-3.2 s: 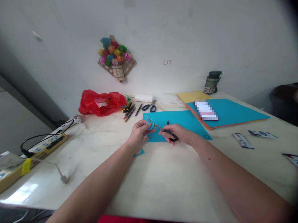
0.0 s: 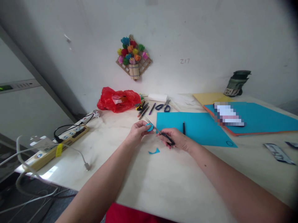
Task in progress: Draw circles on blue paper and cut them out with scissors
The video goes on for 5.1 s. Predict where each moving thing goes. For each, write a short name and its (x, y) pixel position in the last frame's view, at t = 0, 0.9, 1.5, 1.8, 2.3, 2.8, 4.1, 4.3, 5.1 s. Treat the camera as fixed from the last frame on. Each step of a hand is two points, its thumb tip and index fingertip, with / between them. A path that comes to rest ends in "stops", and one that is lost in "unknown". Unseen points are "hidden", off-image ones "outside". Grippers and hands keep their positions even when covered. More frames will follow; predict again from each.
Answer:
black-handled scissors: (161, 133) (161, 132) (161, 133) (162, 134) (162, 134) (163, 134) (163, 136) (163, 136) (167, 129)
right hand: (159, 137)/(158, 139) (158, 137)/(158, 139) (159, 138)/(158, 139) (160, 137)/(160, 141) (159, 138)/(161, 141) (161, 138)/(160, 141) (160, 140)/(159, 141) (159, 140)/(159, 141) (160, 132)/(161, 132)

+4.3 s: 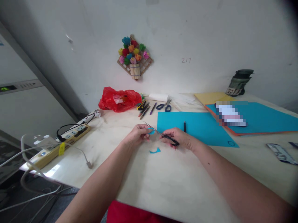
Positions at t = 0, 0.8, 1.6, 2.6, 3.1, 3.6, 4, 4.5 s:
black-handled scissors: (163, 135) (168, 128) (190, 112) (197, 124) stops
small blue paper circle: (152, 131) (154, 128) (166, 112) (174, 118) (176, 123) (175, 123) (173, 125) (172, 122)
left hand: (153, 131)/(151, 132) (153, 128)/(154, 128) (169, 112)/(165, 113) (172, 119)/(171, 118) (176, 122)/(173, 122) (174, 121)/(171, 122) (172, 121)/(171, 121) (171, 120)/(169, 119)
right hand: (160, 140)/(160, 141) (161, 132)/(161, 132) (178, 119)/(179, 118) (184, 117)/(180, 119) (178, 120)/(179, 123) (177, 119)/(178, 122) (175, 123)/(176, 125) (185, 115)/(183, 120)

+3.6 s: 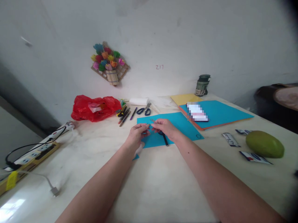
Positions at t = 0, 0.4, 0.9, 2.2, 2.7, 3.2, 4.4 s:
small blue paper circle: (150, 128) (149, 130) (148, 127) (135, 118) (139, 119) (147, 124) (146, 124)
left hand: (149, 126)/(147, 127) (148, 126)/(147, 126) (147, 125)/(145, 124) (135, 117)/(134, 120) (138, 119)/(137, 121) (146, 124)/(145, 122) (149, 125)/(145, 126)
right hand: (152, 123)/(153, 126) (151, 128)/(152, 129) (159, 119)/(159, 124) (136, 159)/(135, 154) (146, 133)/(146, 134) (157, 118)/(155, 121) (162, 128)/(163, 126)

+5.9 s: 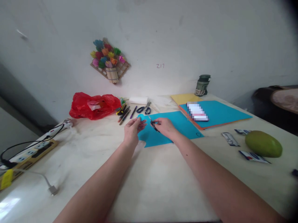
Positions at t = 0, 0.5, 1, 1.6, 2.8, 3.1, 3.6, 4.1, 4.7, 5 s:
black-handled scissors: (154, 125) (168, 117) (171, 121) (171, 121) (171, 121) (171, 121) (171, 121) (171, 121) (169, 119) (169, 118)
small blue paper circle: (141, 117) (151, 126) (151, 127) (133, 118) hidden hidden hidden hidden hidden hidden
black pencil: (167, 138) (167, 138) (170, 138) (172, 138) (166, 127) (165, 128) (165, 128) (162, 130) (172, 122) (174, 119)
left hand: (141, 118)/(141, 119) (152, 124)/(150, 127) (150, 125)/(147, 127) (132, 118)/(131, 119) (152, 139)/(151, 138) (152, 138)/(151, 137) (153, 139)/(150, 137) (154, 140)/(148, 126) stops
right hand: (152, 124)/(152, 123) (170, 120)/(172, 119) (160, 127)/(162, 126) (168, 130)/(165, 131) (156, 122)/(153, 124) (154, 126)/(153, 126) (154, 128)/(153, 126) (153, 127)/(151, 126) (172, 126)/(171, 121) (174, 123)/(171, 120)

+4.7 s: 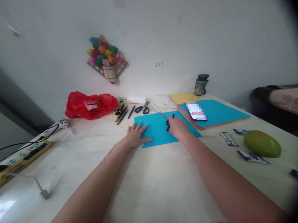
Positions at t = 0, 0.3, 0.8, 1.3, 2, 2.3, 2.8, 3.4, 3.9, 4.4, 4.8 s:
black-handled scissors: (167, 119) (167, 118) (166, 110) stops
black pencil: (170, 123) (171, 120) (168, 112) (157, 123) (155, 134) (156, 135) (155, 136) (159, 136) stops
right hand: (171, 126)/(169, 121) (172, 123)/(169, 120) (170, 113)/(167, 111) (151, 129)/(150, 118) (149, 145)/(148, 130) (150, 144)/(148, 130) (149, 145)/(147, 132) (150, 135)/(148, 133) (151, 133)/(147, 130) (153, 132)/(150, 128) (153, 132)/(150, 128)

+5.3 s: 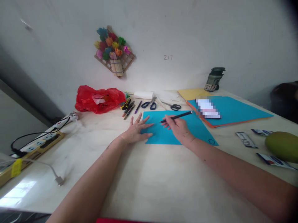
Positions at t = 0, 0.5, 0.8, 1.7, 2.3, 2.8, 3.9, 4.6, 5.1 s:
black pencil: (177, 116) (162, 118) (164, 121) (159, 133) (162, 128) (166, 126) (168, 125) (169, 122) (164, 125)
left hand: (152, 136)/(154, 125) (149, 145)/(153, 126) unknown
right hand: (166, 117)/(163, 121) (153, 123)/(153, 128) (154, 127)/(154, 128) (152, 133)/(151, 133) (153, 130)/(152, 132) (152, 130)/(153, 132) (154, 126)/(153, 128) (155, 125)/(155, 128) (151, 132)/(152, 133)

